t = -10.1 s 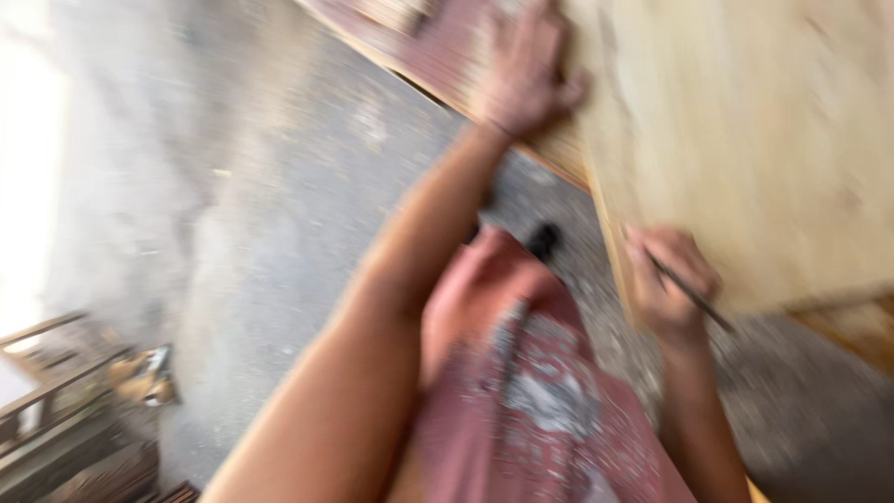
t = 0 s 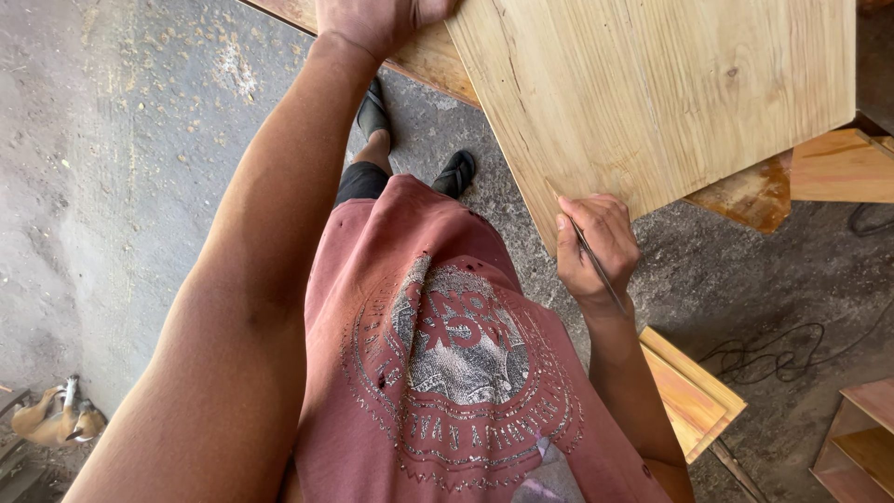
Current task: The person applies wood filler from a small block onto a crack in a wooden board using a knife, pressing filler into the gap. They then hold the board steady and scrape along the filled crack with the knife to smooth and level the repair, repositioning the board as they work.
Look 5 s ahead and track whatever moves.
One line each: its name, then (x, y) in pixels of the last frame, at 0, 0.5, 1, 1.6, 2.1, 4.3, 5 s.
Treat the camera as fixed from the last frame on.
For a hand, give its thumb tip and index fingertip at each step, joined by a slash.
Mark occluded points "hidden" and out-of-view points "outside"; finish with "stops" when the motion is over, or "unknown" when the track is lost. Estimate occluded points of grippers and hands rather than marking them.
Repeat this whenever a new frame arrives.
flat metal knife: (594, 261) (650, 251) (594, 33) outside (581, 2) (590, 60) (548, 54)
right hand: (566, 215)/(568, 202) (596, 207)/(598, 193) (541, 5)/outside outside outside (543, 25)/(543, 7) (510, 6)/outside

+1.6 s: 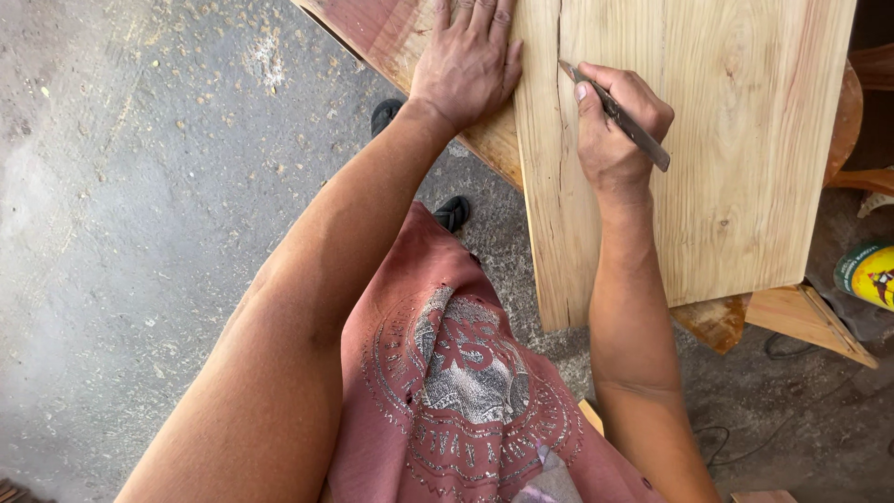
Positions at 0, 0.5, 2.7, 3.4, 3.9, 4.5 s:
flat metal knife: (615, 115) (616, 137) (611, 180) (580, 165) (598, 162) (601, 155)
right hand: (584, 81)/(586, 66) (586, 106)/(587, 91) (582, 143)/(585, 129) (561, 121)/(559, 113) (577, 124)/(583, 108) (581, 112)/(586, 97)

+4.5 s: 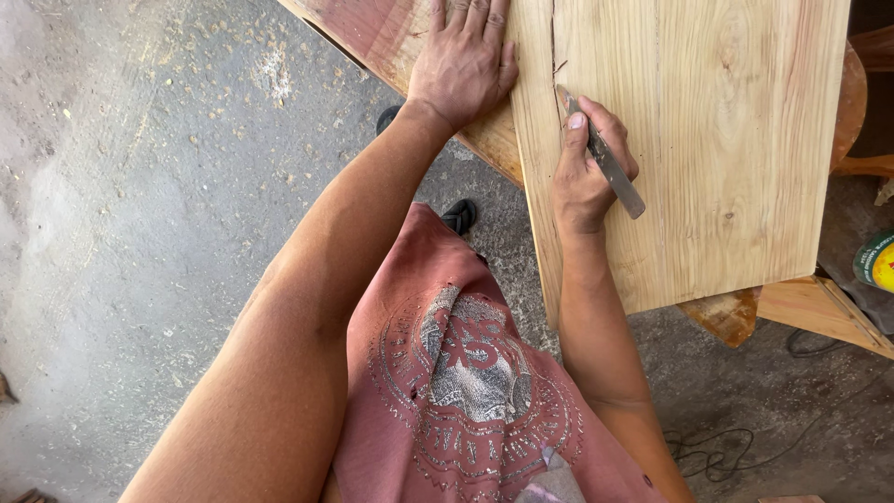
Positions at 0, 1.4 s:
flat metal knife: (602, 152) (615, 91)
right hand: (579, 110)/(584, 95) (583, 50)/(584, 31)

